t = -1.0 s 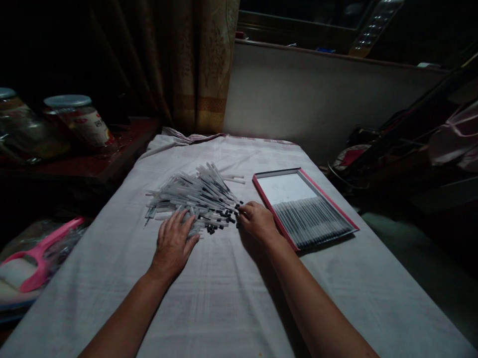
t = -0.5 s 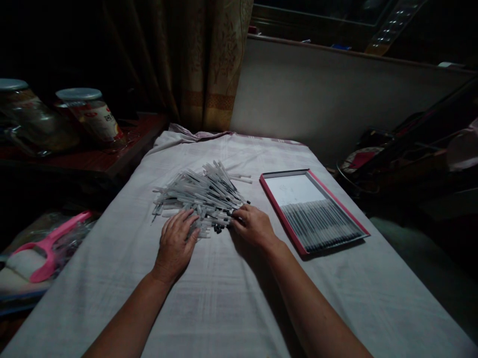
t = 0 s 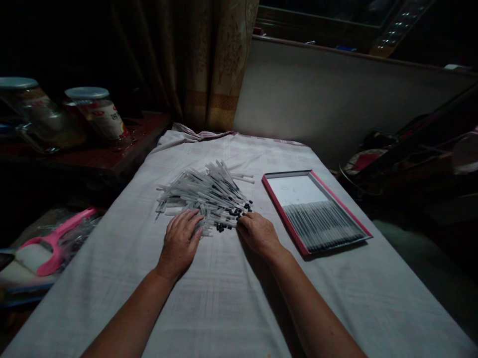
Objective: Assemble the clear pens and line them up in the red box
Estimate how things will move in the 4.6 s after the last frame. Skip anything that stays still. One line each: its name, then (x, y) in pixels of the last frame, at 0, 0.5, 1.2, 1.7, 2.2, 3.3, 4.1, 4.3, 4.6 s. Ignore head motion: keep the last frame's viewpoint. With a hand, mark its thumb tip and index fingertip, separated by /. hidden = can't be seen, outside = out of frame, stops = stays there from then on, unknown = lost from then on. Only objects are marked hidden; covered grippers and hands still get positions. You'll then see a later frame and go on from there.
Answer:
clear pen barrel: (224, 222) (214, 230) (198, 221) (201, 225) (202, 227) (207, 231) (212, 232) stops
black ink refill: hidden hidden (228, 211) (247, 219) (238, 223) hidden hidden hidden hidden
left hand: (200, 228)/(203, 217) (211, 236)/(215, 230) (197, 229)/(204, 220) (199, 230)/(207, 221) (201, 231)/(208, 223) (207, 235)/(213, 227) (209, 237)/(215, 229) stops
right hand: (242, 226)/(240, 226) (232, 231)/(227, 224) (242, 219)/(240, 220) (274, 212)/(272, 214) (268, 212)/(266, 215) (235, 233)/(233, 228) (237, 235)/(232, 231) stops

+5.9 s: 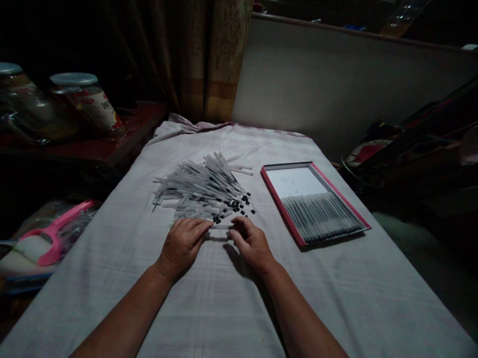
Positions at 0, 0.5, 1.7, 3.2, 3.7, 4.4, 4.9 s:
clear pen barrel: (210, 227) (210, 227) (208, 226) (208, 226) (204, 225) (194, 221) (199, 223)
small black pen tip: (232, 228) (232, 228) (228, 227) (229, 225) (227, 223) (169, 211) (174, 213)
left hand: (206, 233)/(214, 225) (206, 232)/(213, 225) (204, 231)/(211, 223) (205, 232)/(212, 224) (205, 231)/(210, 224) (201, 219)/(192, 219) (205, 222)/(197, 220)
right hand: (232, 231)/(229, 228) (232, 231)/(228, 227) (228, 226)/(226, 233) (232, 229)/(234, 225) (238, 226)/(236, 223) (222, 233)/(221, 228) (218, 236)/(216, 231)

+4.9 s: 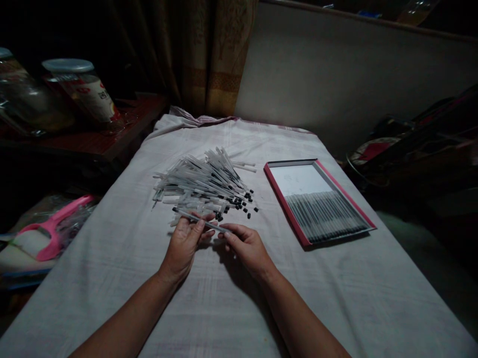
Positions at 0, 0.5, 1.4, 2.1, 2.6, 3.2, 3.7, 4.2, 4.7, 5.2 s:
clear pen barrel: (201, 221) (202, 223) (265, 219) (239, 226) (318, 204) (322, 219) hidden hidden hidden hidden
small black pen tip: (176, 210) (177, 213) (241, 223) (282, 223) (310, 223) hidden hidden hidden hidden hidden
translucent pen cap: (223, 231) (224, 230) (291, 215) (260, 214) (326, 181) hidden hidden hidden hidden hidden
clear pen barrel: hidden hidden hidden hidden hidden hidden hidden hidden (228, 162) (239, 168)
left hand: (208, 219)/(199, 217) (212, 222)/(209, 222) (221, 225)/(218, 218) (225, 238)/(229, 234) (228, 237)/(230, 224) (228, 237)/(233, 229) (227, 236)/(231, 229) (223, 231)/(226, 225) (221, 226)/(222, 223) (219, 229)/(224, 225)
right hand: (221, 234)/(219, 229) (223, 232)/(219, 229) (281, 215)/(282, 216) (255, 212)/(247, 217) (316, 183)/(311, 188) (313, 200)/(312, 197) (313, 195)/(311, 192) (246, 185)/(245, 184) (234, 167)/(236, 169) (245, 173)/(242, 175)

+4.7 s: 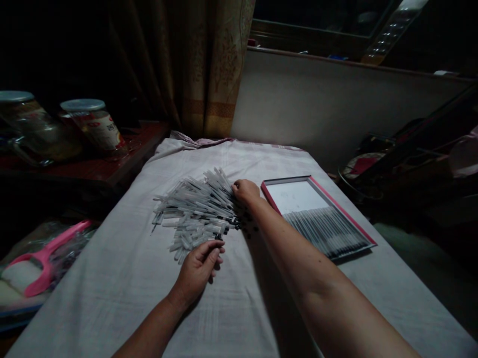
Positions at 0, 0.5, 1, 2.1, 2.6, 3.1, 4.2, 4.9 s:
clear pen barrel: (226, 182) (237, 188) (226, 243) (212, 242) (216, 245) (216, 245) (221, 247) (223, 250)
black ink refill: hidden hidden hidden (259, 229) (244, 236) hidden hidden hidden
left hand: (221, 250)/(223, 245) (219, 253)/(224, 247) (215, 254)/(221, 244) (206, 249)/(211, 241) (210, 251)/(215, 244) (211, 251)/(216, 244) (214, 253)/(219, 245) (215, 255)/(222, 248)
right hand: (232, 186)/(234, 188) (243, 193)/(241, 194) (242, 216)/(239, 222) (290, 215)/(288, 218) (275, 221)/(272, 223) (262, 228)/(255, 226) (246, 246)/(247, 243) (245, 245)/(246, 258)

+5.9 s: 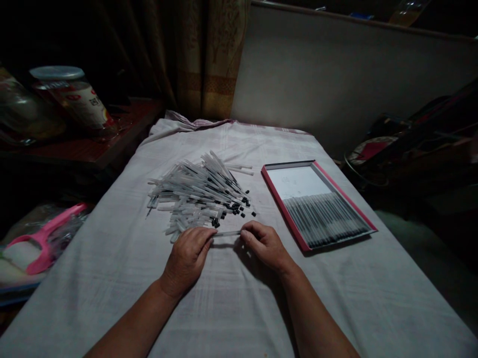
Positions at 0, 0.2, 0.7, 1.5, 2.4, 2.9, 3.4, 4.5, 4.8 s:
clear pen barrel: (218, 234) (218, 234) (218, 235) (218, 234) (246, 220) (230, 229) (224, 231) (264, 213) (332, 212)
small black pen tip: (241, 233) (241, 233) (241, 234) (241, 232) (269, 224) (254, 231) (246, 233) hidden hidden
translucent pen cap: hidden hidden hidden hidden (208, 212) (203, 223) (206, 228) (247, 205) (328, 198)
left hand: (211, 240)/(218, 232) (211, 239)/(217, 232) (211, 240)/(218, 232) (211, 240)/(218, 232) (212, 215)/(211, 212) (207, 227)/(201, 218) (210, 228)/(207, 225) (212, 226)/(206, 218) (216, 230)/(211, 222)
right hand: (241, 234)/(241, 238) (241, 235)/(240, 236) (242, 232)/(242, 240) (241, 229)/(240, 239) (271, 221)/(270, 220) (255, 231)/(252, 229) (245, 236)/(242, 232) (277, 221)/(268, 219) (336, 214)/(330, 212)

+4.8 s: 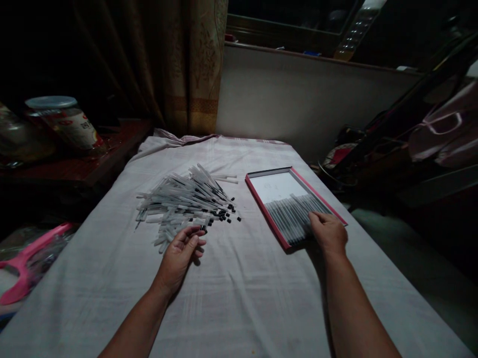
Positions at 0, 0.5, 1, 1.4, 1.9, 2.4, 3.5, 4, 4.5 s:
clear pen barrel: hidden hidden hidden (212, 183) (224, 188) (198, 231) (187, 231) stops
black ink refill: hidden hidden hidden hidden hidden (215, 190) (233, 219) (224, 232) (240, 227)
left hand: (202, 235)/(199, 230) (201, 237)/(200, 232) (178, 228)/(178, 232) (177, 231)/(179, 244) (184, 233)/(187, 238) (192, 238)/(195, 231) (183, 235)/(189, 227) (187, 236)/(193, 230) (187, 237)/(193, 230)
right hand: (311, 213)/(307, 212) (309, 221)/(304, 218) (244, 208)/(239, 205) (219, 188)/(220, 189) (230, 192)/(228, 192) (225, 200)/(221, 204) (233, 227)/(229, 221) (239, 227)/(232, 230) (258, 221)/(248, 226)

